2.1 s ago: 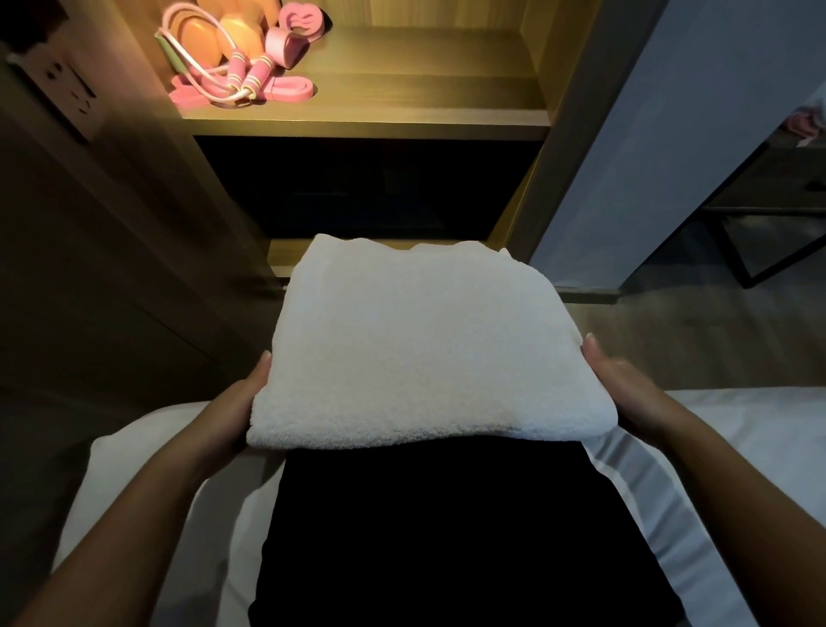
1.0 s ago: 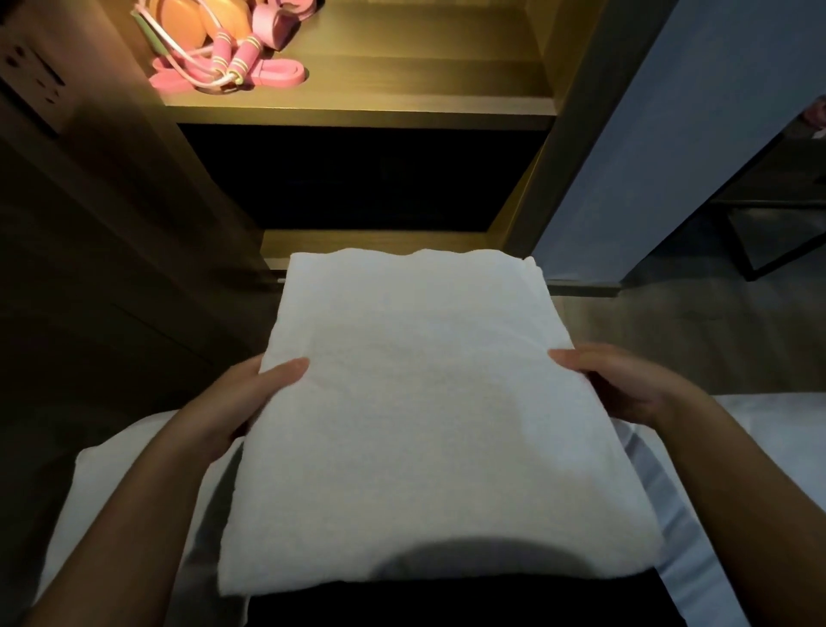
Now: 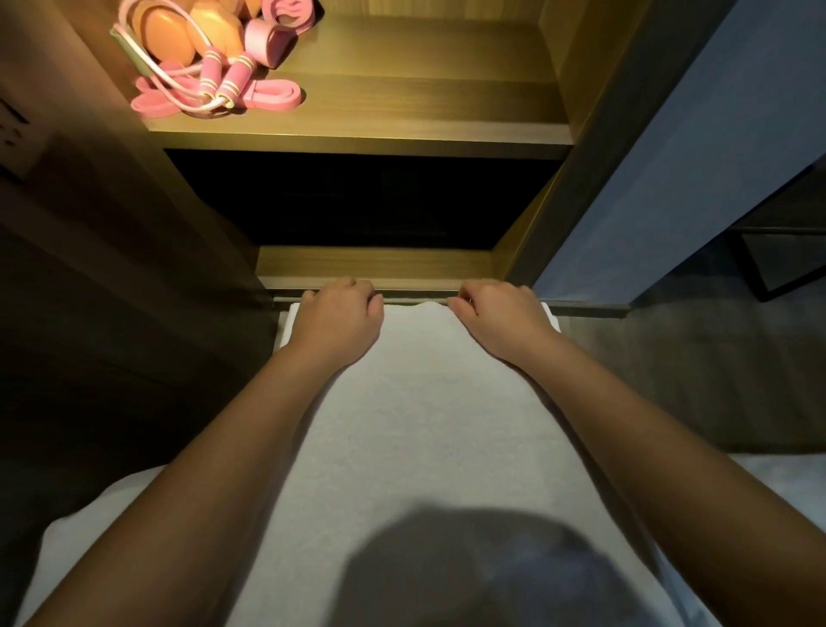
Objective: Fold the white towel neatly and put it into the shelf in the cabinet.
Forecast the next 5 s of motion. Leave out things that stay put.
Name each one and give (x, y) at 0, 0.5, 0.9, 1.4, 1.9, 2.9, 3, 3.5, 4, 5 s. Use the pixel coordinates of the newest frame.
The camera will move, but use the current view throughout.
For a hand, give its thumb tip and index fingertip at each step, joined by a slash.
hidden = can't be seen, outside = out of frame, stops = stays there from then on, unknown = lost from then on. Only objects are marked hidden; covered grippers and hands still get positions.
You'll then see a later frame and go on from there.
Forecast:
white towel: (432, 465) (427, 479) (427, 471) (429, 447) (424, 429) (434, 432) (431, 434) (431, 445) (420, 445) (430, 458)
left hand: (378, 290)/(371, 302) (320, 344)/(282, 346) (300, 324)/(286, 349) (294, 294)/(288, 304) (296, 319)/(282, 336) (399, 414)/(362, 344) (429, 442)/(404, 364) (364, 483)/(341, 400) (262, 491)/(268, 498) (283, 533)/(303, 518)
right hand: (449, 293)/(458, 299) (503, 334)/(538, 312) (534, 334)/(526, 362) (548, 300)/(559, 310) (553, 310)/(561, 311) (505, 389)/(535, 332) (450, 430)/(471, 358) (514, 468)/(533, 391) (479, 467)/(491, 381) (326, 438)/(317, 380)

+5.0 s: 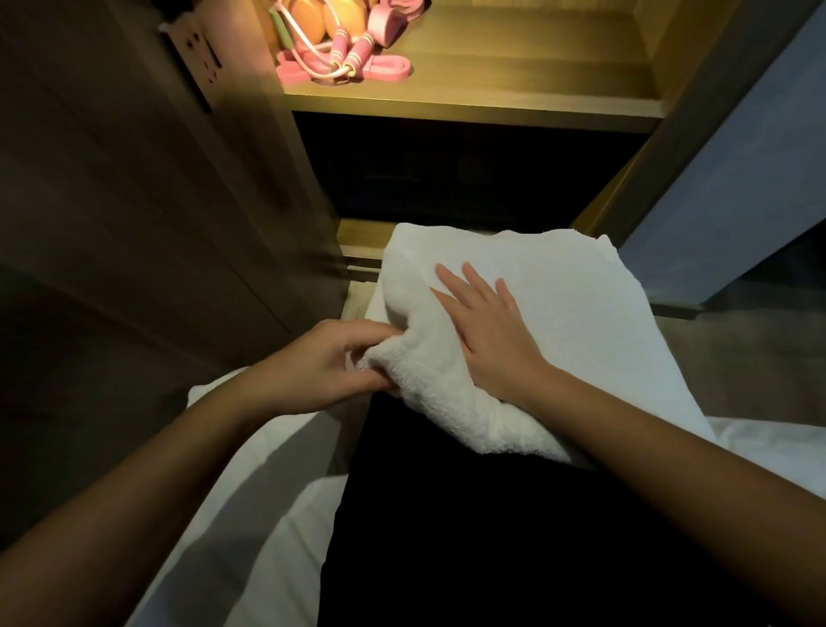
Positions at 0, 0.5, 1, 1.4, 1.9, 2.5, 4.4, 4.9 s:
white towel: (523, 339) (526, 338) (525, 338) (516, 339) (517, 340) (509, 351) (489, 357) (526, 302)
left hand: (399, 376)/(423, 355) (415, 383)/(441, 320) (416, 389)/(422, 324) (407, 346)/(414, 356) (386, 381)/(365, 350) (415, 465)/(420, 359) unknown
right hand: (430, 323)/(422, 281) (430, 325)/(429, 271) (438, 314)/(419, 274) (422, 330)/(411, 283) (427, 340)/(412, 291) (592, 471)/(575, 385) (623, 301)/(603, 305) (666, 274)/(651, 283)

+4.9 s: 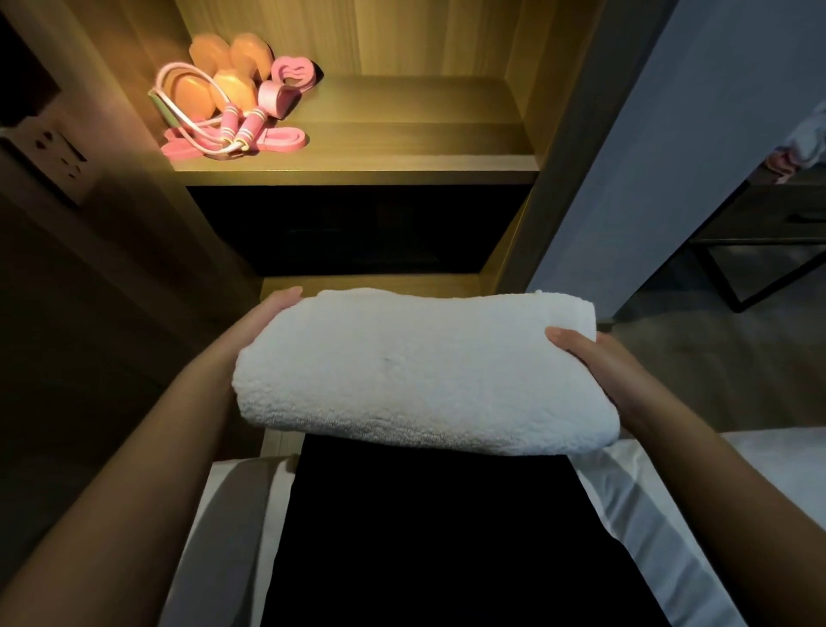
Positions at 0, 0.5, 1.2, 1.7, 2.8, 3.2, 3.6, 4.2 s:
white towel: (429, 371) (437, 375) (424, 126) (420, 321) (419, 411) (418, 393) (422, 390) (416, 395)
left hand: (308, 290)/(310, 310) (275, 386)/(283, 328) (251, 123)/(225, 41) (290, 353)/(282, 310) (259, 417)/(281, 392) (250, 361)/(266, 362) (277, 350)/(282, 363) (415, 430)/(397, 387)
right hand: (550, 326)/(542, 333) (574, 387)/(574, 358) (596, 102)/(597, 63) (567, 321)/(552, 297) (576, 379)/(546, 368) (563, 340)/(555, 330) (551, 359)/(543, 366) (462, 366)/(474, 315)

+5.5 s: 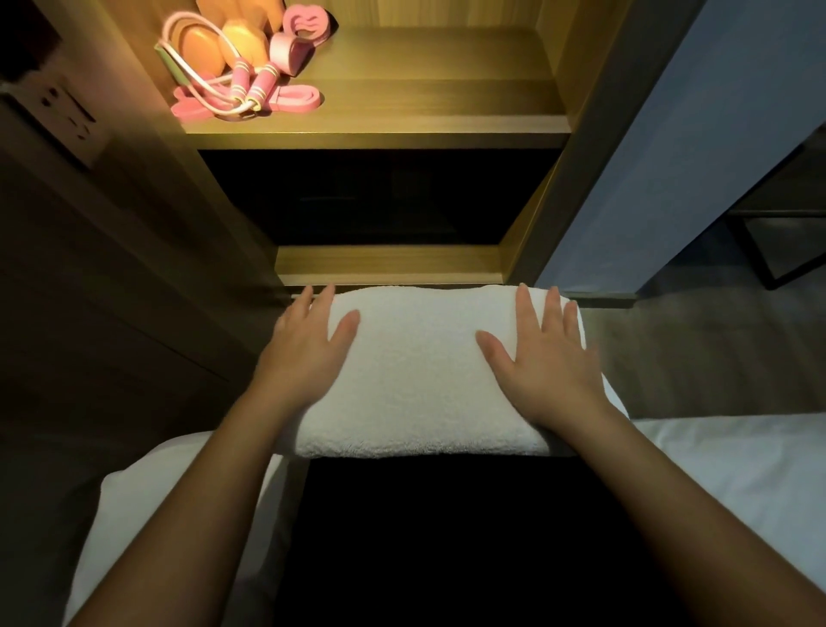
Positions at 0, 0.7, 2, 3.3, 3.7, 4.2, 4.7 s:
white towel: (432, 368) (446, 368) (458, 366) (445, 365) stops
left hand: (355, 311)/(333, 285) (311, 346)/(325, 363) (276, 360)/(285, 374) (351, 310)/(326, 277) (388, 296)/(365, 246) (400, 326)/(385, 277) (340, 305)/(342, 339)
right hand: (482, 331)/(521, 285) (399, 309)/(410, 269) (365, 300)/(367, 282) (478, 303)/(506, 260) (491, 312)/(519, 274) (455, 326)/(479, 277) (537, 304)/(535, 340)

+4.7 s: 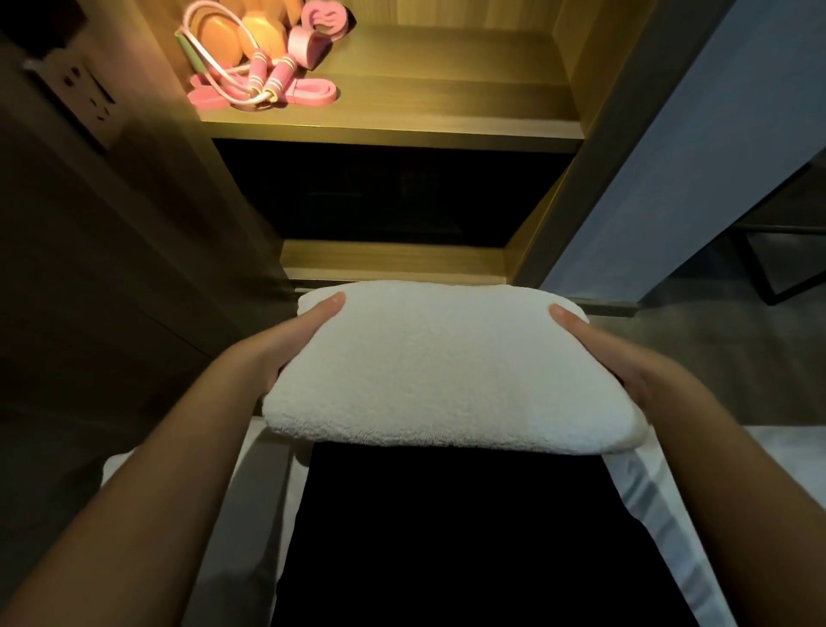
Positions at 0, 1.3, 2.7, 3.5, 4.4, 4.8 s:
white towel: (449, 366) (453, 311) (451, 291) (451, 301) stops
left hand: (353, 297)/(351, 332) (427, 366)/(427, 289) (445, 334)/(450, 281) (405, 353)/(398, 298) (337, 334)/(342, 297) (353, 339)/(345, 301)
right hand: (549, 306)/(543, 342) (481, 374)/(483, 287) (543, 290)/(547, 264) (488, 340)/(481, 296) (458, 336)/(441, 301) (496, 350)/(491, 305)

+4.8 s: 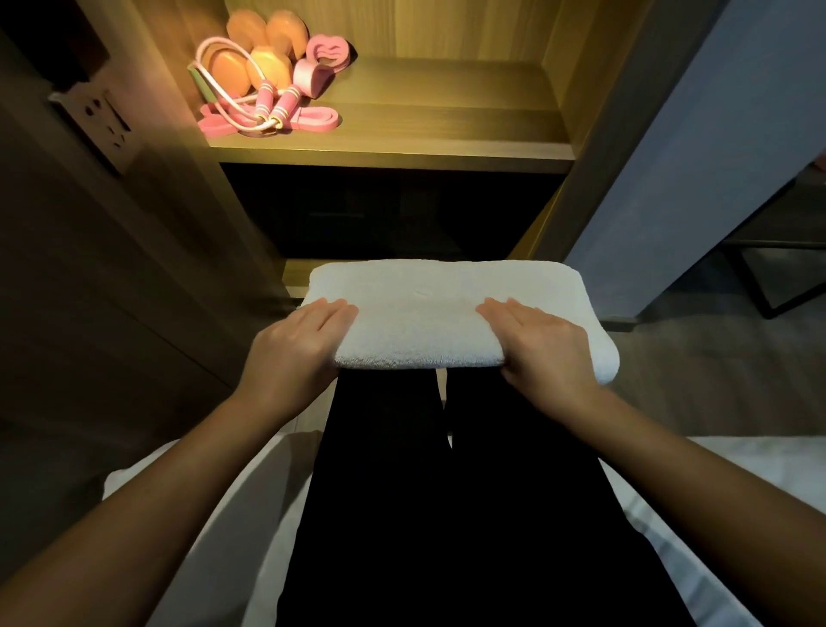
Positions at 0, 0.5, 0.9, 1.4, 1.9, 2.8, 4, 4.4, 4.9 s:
white towel: (449, 314) (440, 319) (443, 322) (444, 319) (445, 302) (461, 118) (473, 75) (471, 59) (470, 55)
left hand: (353, 350)/(345, 313) (350, 368)/(343, 318) (355, 360)/(341, 308) (323, 293)/(330, 332) (324, 288)/(309, 295) (373, 99)/(358, 102) (448, 104)/(442, 62) (446, 85)/(442, 43) (462, 79)/(453, 38)
right hand: (493, 361)/(487, 316) (532, 372)/(530, 317) (541, 367)/(544, 316) (556, 313)/(560, 344) (566, 302)/(576, 299) (554, 109)/(566, 109) (505, 110)/(501, 73) (498, 93)/(497, 56) (482, 91)/(494, 49)

